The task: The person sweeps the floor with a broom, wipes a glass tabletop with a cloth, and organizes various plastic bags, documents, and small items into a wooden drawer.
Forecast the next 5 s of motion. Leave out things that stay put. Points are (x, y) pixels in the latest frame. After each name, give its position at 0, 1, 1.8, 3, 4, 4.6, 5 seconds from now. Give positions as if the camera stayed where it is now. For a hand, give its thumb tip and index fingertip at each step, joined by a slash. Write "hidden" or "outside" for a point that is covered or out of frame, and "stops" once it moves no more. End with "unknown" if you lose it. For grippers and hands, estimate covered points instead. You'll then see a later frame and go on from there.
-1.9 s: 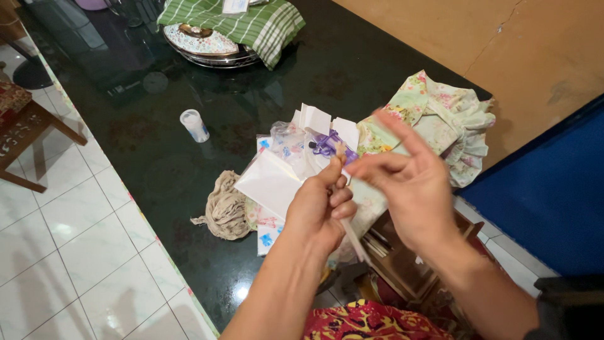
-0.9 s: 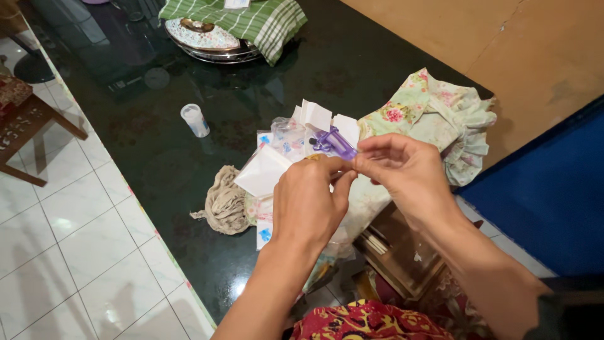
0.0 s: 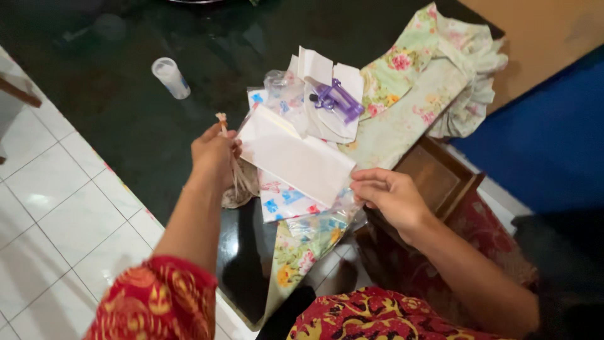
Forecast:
thin sticks tied with a rubber band: (229, 151) (232, 82) stops
pack of plain white plastic bags: (296, 159) (296, 159) (296, 159) (296, 159) (290, 147) (259, 144) (244, 141)
bunch of wooden chopsticks: (376, 204) (376, 204) (379, 213) (420, 192) (244, 151) (216, 103) (225, 80)
left hand: (232, 138)/(225, 120) (341, 152)/(346, 139) (354, 152)/(358, 139) (359, 158)/(365, 148) (252, 131)/(254, 137) (227, 103)/(223, 109) (226, 90)/(213, 85)
right hand: (358, 188)/(352, 178) (373, 182)/(375, 174) (364, 192)/(363, 190) (421, 196)/(419, 202) (295, 125)/(301, 117) (272, 133)/(284, 110) (258, 125)/(263, 109)

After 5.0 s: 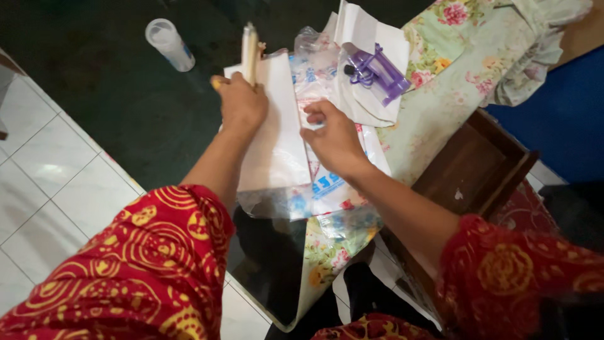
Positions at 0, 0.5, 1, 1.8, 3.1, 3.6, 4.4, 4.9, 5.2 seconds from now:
pack of plain white plastic bags: (272, 137) (252, 128) stops
bunch of wooden chopsticks: (249, 64) (287, 69) (300, 82) (306, 95) stops
beige cleaning cloth: (261, 172) (261, 172) (261, 172) (225, 143) (539, 188) (497, 154) hidden hidden hidden
left hand: (258, 84)/(241, 78) (302, 104)/(282, 75) (327, 100)/(303, 82) (203, 145)/(218, 159) (520, 229)/(511, 214) (435, 190)/(417, 193) (438, 191)/(416, 191) (426, 194)/(424, 190) (426, 195)/(423, 194)
right hand: (302, 133)/(307, 112) (362, 172)/(364, 161) (405, 174)/(406, 168) (461, 205)/(464, 198) (566, 179)/(535, 168) (477, 165)/(498, 151) (426, 135)/(423, 130) (404, 177)/(398, 168) (420, 181)/(416, 178)

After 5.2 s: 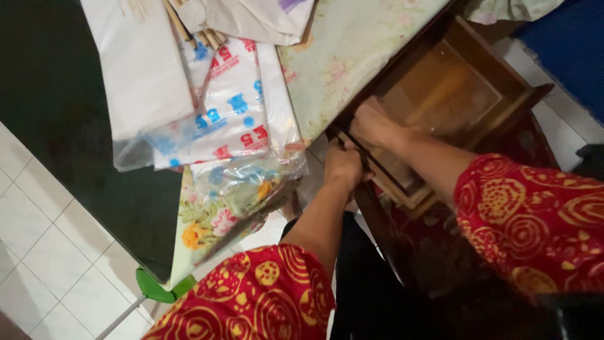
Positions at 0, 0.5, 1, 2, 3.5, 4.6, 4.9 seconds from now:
beige cleaning cloth: hidden (433, 86) (450, 93) (450, 93) (386, 76) (372, 141) (392, 53)
small red hair clip: hidden hidden (399, 176) (188, 34) (133, 21) stops
left hand: (351, 142)/(353, 140) (342, 147)/(330, 147) (345, 169)/(329, 150) (362, 170)/(359, 160) (336, 133)/(338, 146) (331, 130)/(334, 149) (329, 125)/(332, 141)
right hand: (358, 122)/(358, 118) (450, 79)/(430, 73) (402, 188)/(392, 165) (196, 24)/(214, 18) (335, 86)/(331, 68) (402, 153)/(375, 163) (360, 105)/(350, 79)

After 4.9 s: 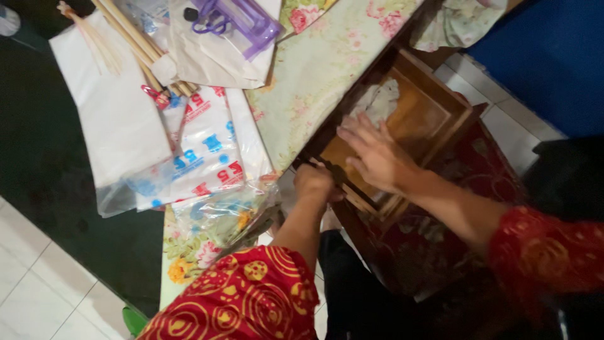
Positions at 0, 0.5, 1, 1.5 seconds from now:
beige cleaning cloth: (376, 104) (368, 105) (427, 130) (391, 186)
left hand: (328, 165)/(331, 179) (336, 171)/(328, 177) (343, 181)/(330, 182) (342, 204)/(328, 192)
right hand: (354, 147)/(343, 126) (363, 78)/(352, 65) (412, 135)/(432, 131) (386, 181)/(392, 180)

